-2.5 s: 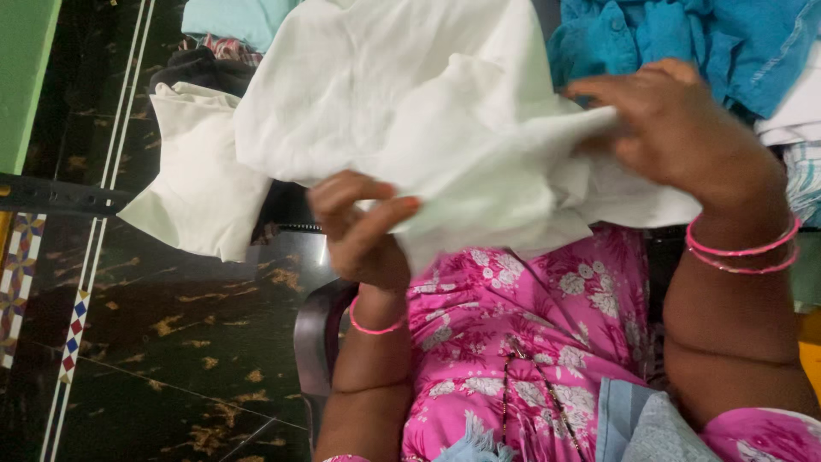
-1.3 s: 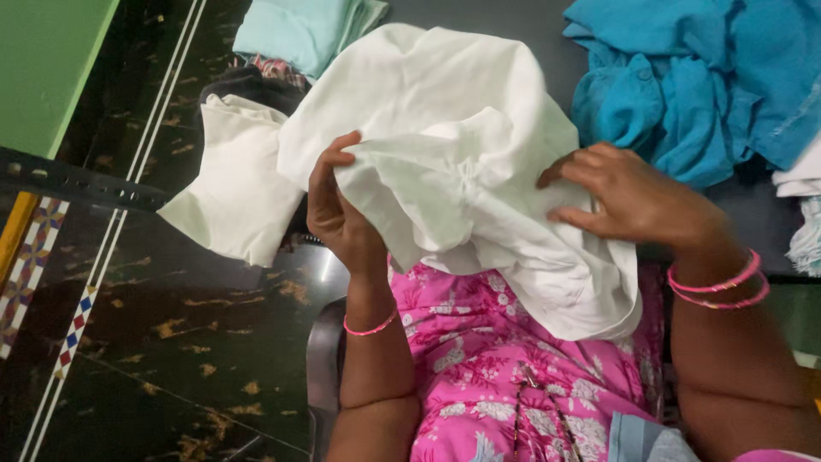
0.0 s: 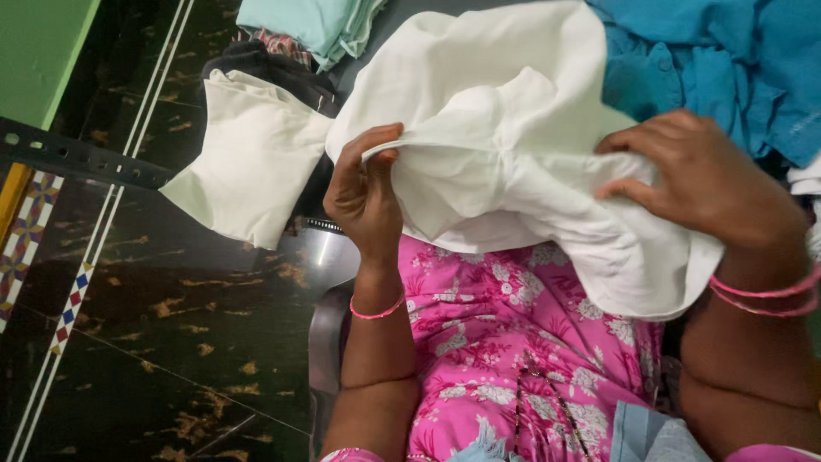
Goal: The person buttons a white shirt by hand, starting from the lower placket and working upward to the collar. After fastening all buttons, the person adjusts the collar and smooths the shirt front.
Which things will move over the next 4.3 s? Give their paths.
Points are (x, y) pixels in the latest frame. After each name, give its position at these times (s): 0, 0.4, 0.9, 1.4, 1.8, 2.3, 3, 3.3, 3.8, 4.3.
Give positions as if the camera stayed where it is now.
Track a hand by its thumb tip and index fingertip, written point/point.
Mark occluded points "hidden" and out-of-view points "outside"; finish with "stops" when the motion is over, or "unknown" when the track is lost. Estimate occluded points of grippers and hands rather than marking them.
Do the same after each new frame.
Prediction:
white button-up shirt: (513, 154) (549, 140) (536, 116) (601, 130) (590, 131) (581, 120) (574, 154) (557, 135) (475, 165) (552, 147)
left hand: (389, 150)/(387, 136) (348, 146)/(357, 142) (625, 230)/(635, 168) (507, 255)/(513, 220) (448, 211)/(459, 172) (400, 143)/(409, 133) (409, 29)/(382, 10) outside outside outside
right hand: (604, 197)/(608, 150) (696, 105)/(696, 105) (623, 197)/(624, 170) (650, 225)/(653, 170) (630, 219)/(621, 160) (682, 153)/(681, 122) (707, 175)/(746, 51) (545, 182)/(593, 98) (556, 152)/(554, 118) (707, 20)/outside

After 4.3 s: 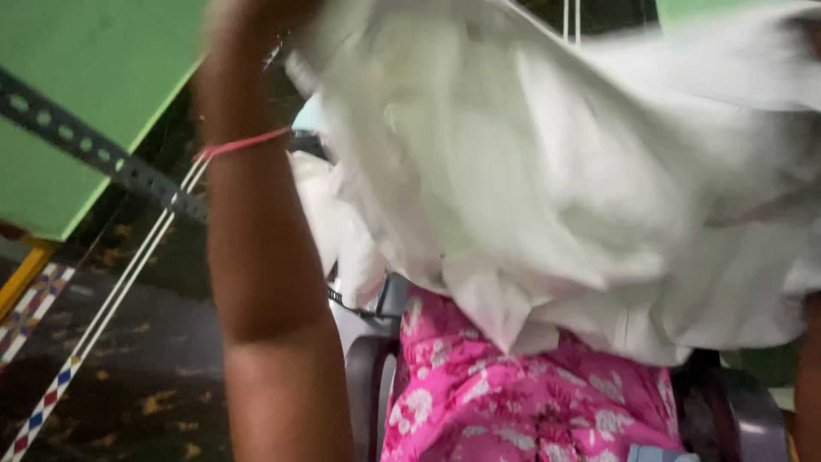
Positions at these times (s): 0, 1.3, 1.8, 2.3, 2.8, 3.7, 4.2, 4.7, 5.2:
white button-up shirt: (564, 180) (579, 194) (526, 243) (531, 264) (548, 255) (557, 233) (549, 231) (543, 233) (537, 231)
left hand: (397, 29)/(379, 16) (383, 164)/(362, 119) (466, 276)/(481, 256) (496, 346)/(471, 312) (525, 282)/(488, 293) (587, 314)/(563, 281) (590, 302)/(585, 287) (527, 269)/(523, 259) (536, 279)/(530, 270)
right hand: (705, 61)/(745, 20) (729, 244)/(749, 221) (567, 315)/(587, 271) (587, 313)/(639, 323) (630, 272)/(641, 251) (626, 276)/(656, 298) (625, 271)/(613, 279) (657, 255)/(651, 254) (623, 265)/(635, 265)

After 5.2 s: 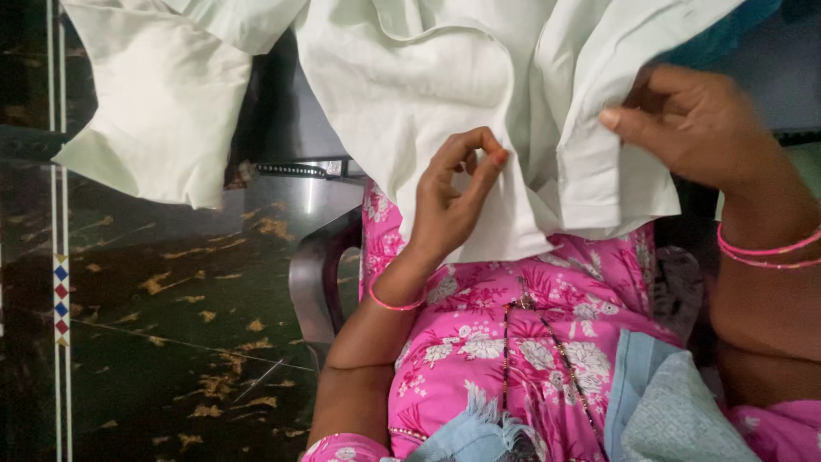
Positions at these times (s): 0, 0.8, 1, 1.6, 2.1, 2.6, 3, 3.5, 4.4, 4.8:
white button-up shirt: (500, 96) (478, 86) (479, 85) (475, 86) (482, 85) (502, 72) (512, 48) (501, 14) (484, 8) (485, 13)
left hand: (502, 159)/(495, 149) (524, 165)/(496, 138) (518, 164)/(494, 143) (521, 165)/(496, 142) (519, 157)/(495, 146) (541, 136)/(510, 113) (563, 108)/(542, 93) (554, 104)/(533, 98) (553, 98)/(534, 72) (543, 97)/(524, 76)
right hand: (609, 122)/(623, 119) (544, 175)/(557, 160) (545, 173)/(556, 160) (540, 170)/(548, 150) (543, 160)/(540, 147) (584, 123)/(574, 124) (598, 112)/(596, 98) (582, 109)/(584, 97) (568, 108)/(582, 92) (556, 113)/(569, 91)

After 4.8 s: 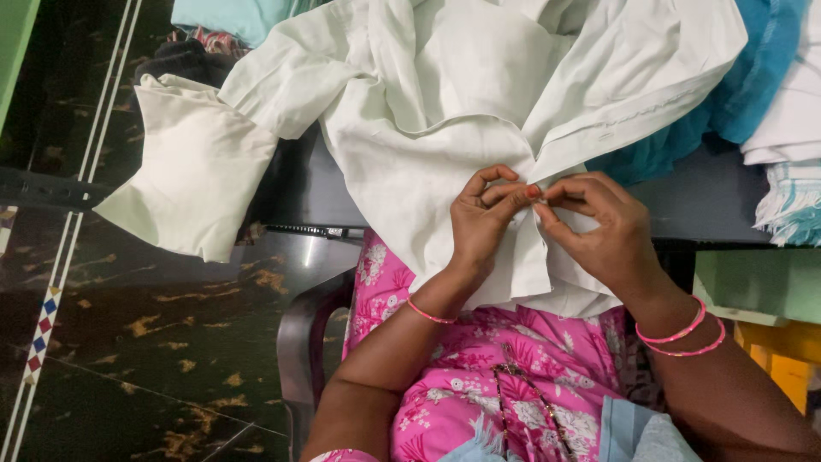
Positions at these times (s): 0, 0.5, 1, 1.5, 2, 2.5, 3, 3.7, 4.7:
white button-up shirt: (488, 128) (490, 128) (499, 131) (503, 131) (506, 118) stops
left hand: (529, 192)/(514, 174) (527, 191)/(505, 193) (537, 197)/(521, 185) (552, 191)/(557, 179) (543, 169)/(550, 166) (544, 172)/(550, 163) (542, 166)/(546, 158) (546, 172)/(554, 170) (527, 171)/(511, 154)
right hand: (540, 207)/(550, 193) (542, 208)/(557, 191) (557, 202)/(568, 192) (569, 190)/(581, 187) (565, 189)/(570, 175) (568, 183)/(573, 173) (566, 172)/(570, 160) (562, 184)/(569, 172) (599, 157)/(591, 144)

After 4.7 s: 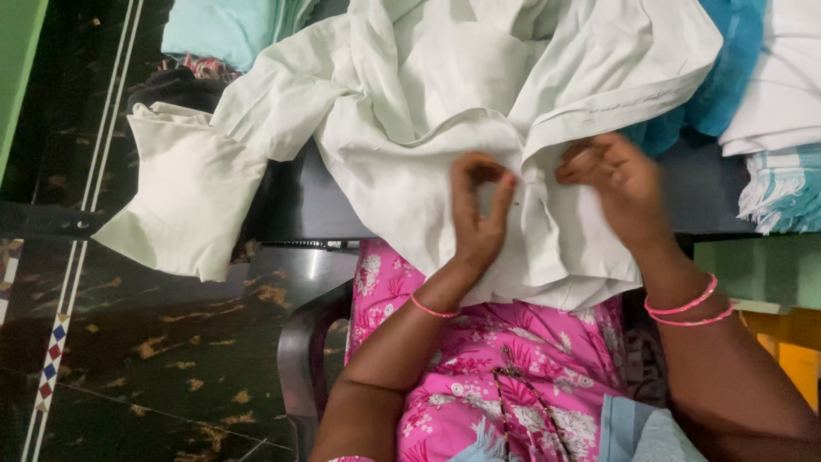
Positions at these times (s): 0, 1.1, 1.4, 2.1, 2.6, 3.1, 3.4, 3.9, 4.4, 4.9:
white button-up shirt: (485, 128) (489, 136) (449, 121) (448, 133) (459, 134) (452, 138) stops
left hand: (511, 176)/(494, 161) (467, 160)/(446, 148) (497, 167)/(479, 116) (496, 162)/(477, 141) (483, 153)/(477, 142) (494, 172)/(482, 159) (489, 173)/(476, 161) (489, 175)/(488, 158) (485, 166)/(481, 152) (481, 166)/(479, 151)
right hand: (581, 160)/(573, 147) (638, 113)/(639, 90) (509, 168)/(517, 159) (510, 155)/(514, 140) (516, 149)/(524, 132) (505, 164)/(512, 155) (498, 181)/(507, 158) (502, 176)/(503, 151) (502, 165)/(506, 150) (516, 148)/(509, 148)

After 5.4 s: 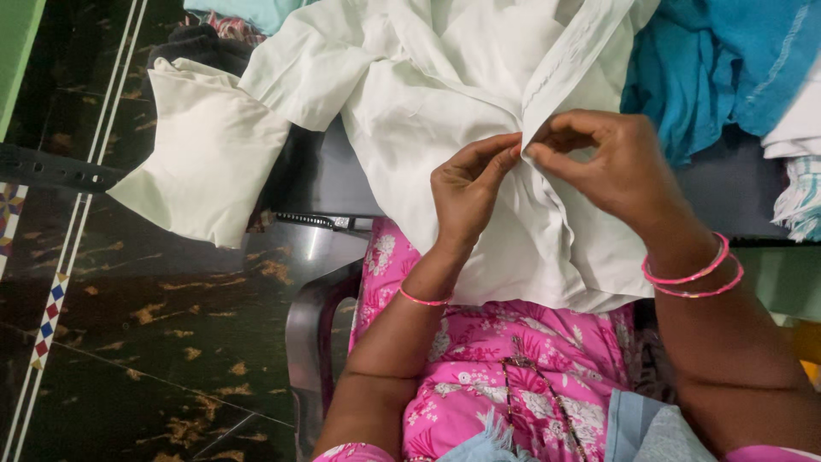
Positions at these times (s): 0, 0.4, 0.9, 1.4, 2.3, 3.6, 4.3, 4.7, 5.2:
left hand: (514, 153)/(515, 137) (526, 159)/(522, 138) (506, 144)/(509, 133) (502, 143)/(495, 125) (494, 138)/(471, 129) (489, 141)/(498, 134) (489, 143)/(494, 140) (498, 140)/(498, 140) (511, 149)/(509, 131)
right hand: (533, 152)/(539, 138) (530, 151)/(539, 137) (520, 156)/(532, 141) (517, 163)/(525, 137) (513, 157)/(523, 140) (512, 181)/(523, 143) (511, 157)/(519, 151) (513, 155)/(529, 134) (523, 144)/(536, 136)

